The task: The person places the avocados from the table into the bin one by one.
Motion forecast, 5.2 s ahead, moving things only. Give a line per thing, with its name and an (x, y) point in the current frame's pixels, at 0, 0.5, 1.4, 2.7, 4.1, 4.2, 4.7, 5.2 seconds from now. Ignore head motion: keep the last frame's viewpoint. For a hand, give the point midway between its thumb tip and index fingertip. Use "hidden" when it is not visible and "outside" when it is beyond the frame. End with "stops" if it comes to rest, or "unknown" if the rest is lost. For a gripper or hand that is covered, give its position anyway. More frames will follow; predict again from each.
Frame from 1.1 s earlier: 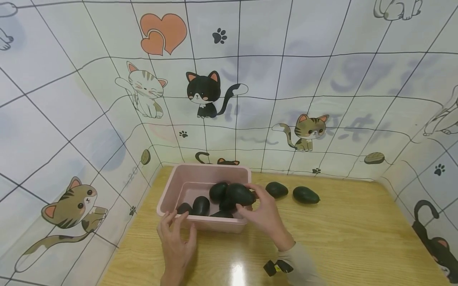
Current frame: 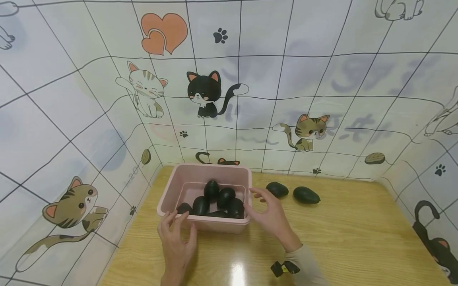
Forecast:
right hand: (250, 198) (254, 198) (265, 200) (279, 201) (300, 198) (301, 198) (306, 196) (307, 194)

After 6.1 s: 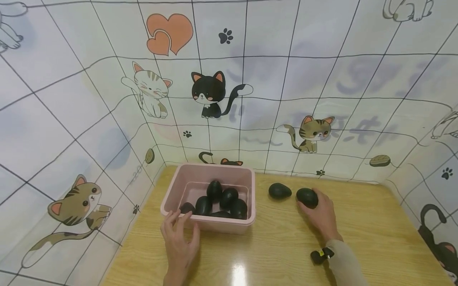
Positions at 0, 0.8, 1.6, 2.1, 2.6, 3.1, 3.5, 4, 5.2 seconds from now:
dark green avocado: (308, 198) (308, 198) (308, 196) (308, 196) (305, 194) (301, 191) (296, 190) (291, 188) (277, 188)
right hand: (309, 195) (311, 196) (310, 194) (310, 195) (307, 193) (302, 191) (297, 189) (291, 188) (277, 188)

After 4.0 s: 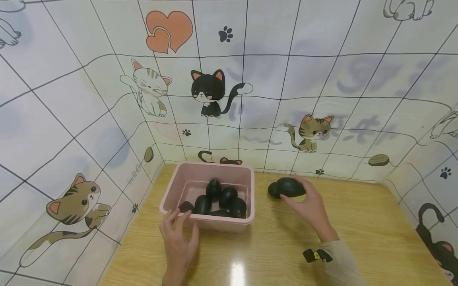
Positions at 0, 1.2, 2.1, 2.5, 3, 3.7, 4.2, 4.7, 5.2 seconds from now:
dark green avocado: (291, 188) (276, 187) (256, 189) (247, 190) (239, 193) (217, 199) stops
right hand: (290, 187) (276, 187) (256, 189) (247, 191) (238, 192) (244, 190) (246, 191) (251, 189) (257, 189)

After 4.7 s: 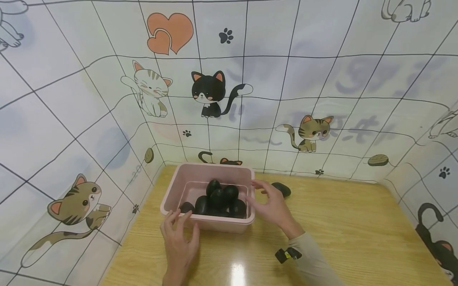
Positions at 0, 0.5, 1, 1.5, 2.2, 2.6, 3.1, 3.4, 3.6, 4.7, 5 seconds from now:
right hand: (251, 189) (258, 189) (264, 189) (270, 190) (277, 189) (279, 189) stops

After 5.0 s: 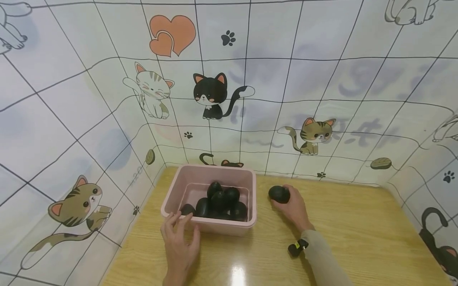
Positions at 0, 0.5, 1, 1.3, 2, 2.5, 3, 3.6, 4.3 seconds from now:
dark green avocado: (279, 194) (280, 193) (280, 190) (279, 189) (273, 185) (269, 186) (261, 187) (249, 189) (237, 193)
right hand: (281, 194) (282, 194) (281, 190) (280, 188) (274, 186) (270, 186) (261, 188) (249, 191) (238, 195)

